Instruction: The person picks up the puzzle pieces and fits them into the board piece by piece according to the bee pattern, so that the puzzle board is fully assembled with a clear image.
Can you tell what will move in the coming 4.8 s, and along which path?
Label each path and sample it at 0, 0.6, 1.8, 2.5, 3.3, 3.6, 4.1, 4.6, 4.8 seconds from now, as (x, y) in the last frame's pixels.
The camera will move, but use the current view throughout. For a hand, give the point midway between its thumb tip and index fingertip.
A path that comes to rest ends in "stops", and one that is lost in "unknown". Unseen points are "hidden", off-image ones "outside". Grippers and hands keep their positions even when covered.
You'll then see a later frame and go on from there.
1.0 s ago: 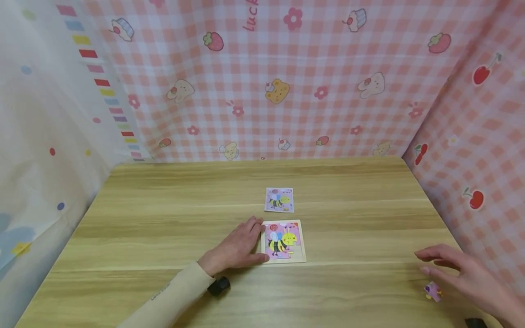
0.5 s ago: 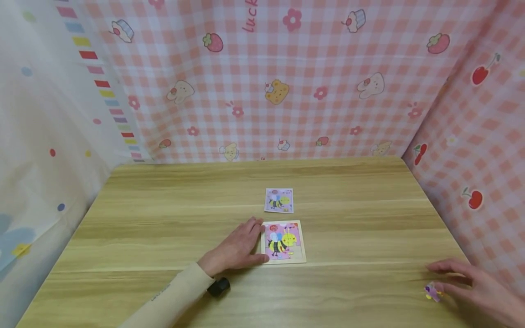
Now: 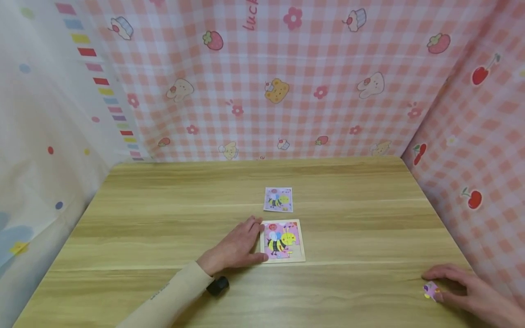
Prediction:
pink and yellow puzzle piece: (431, 291) (429, 289) (367, 245) (333, 240) (306, 246) (301, 246) (296, 249) stops
right hand: (420, 280) (419, 280) (362, 239) (330, 235) (307, 238) (302, 237) (298, 240) stops

